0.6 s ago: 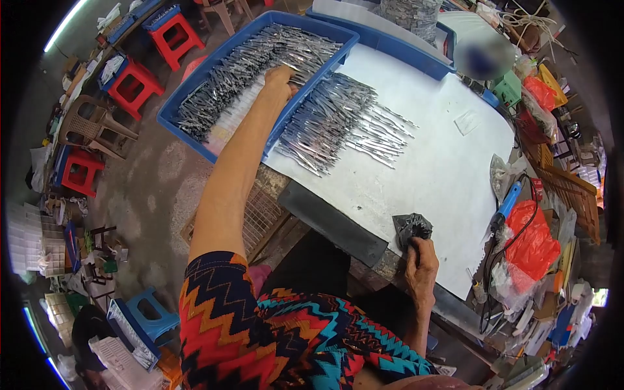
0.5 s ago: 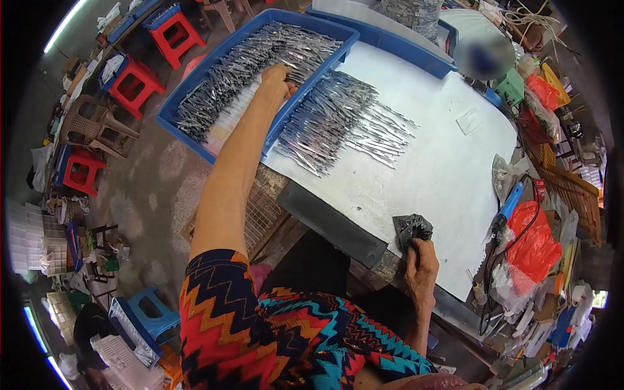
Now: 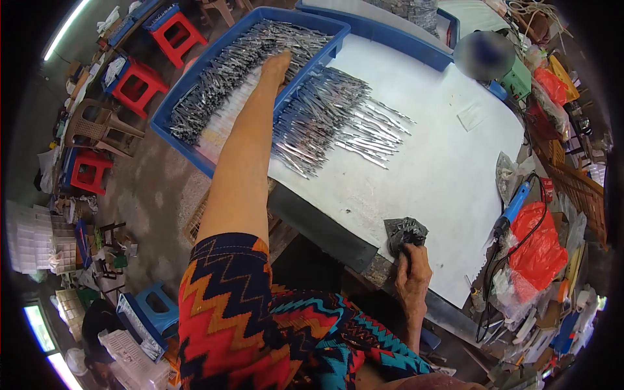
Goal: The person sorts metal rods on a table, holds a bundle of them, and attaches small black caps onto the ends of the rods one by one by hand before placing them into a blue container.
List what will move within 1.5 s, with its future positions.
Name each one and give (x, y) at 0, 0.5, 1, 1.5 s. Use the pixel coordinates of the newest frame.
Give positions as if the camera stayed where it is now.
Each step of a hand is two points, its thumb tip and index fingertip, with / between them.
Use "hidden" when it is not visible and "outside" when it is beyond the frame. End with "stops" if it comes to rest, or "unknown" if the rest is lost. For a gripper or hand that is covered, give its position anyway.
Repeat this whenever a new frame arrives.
left hand: (287, 53)/(283, 61) (288, 66)/(285, 69) (290, 69)/(287, 71) (285, 58)/(286, 61)

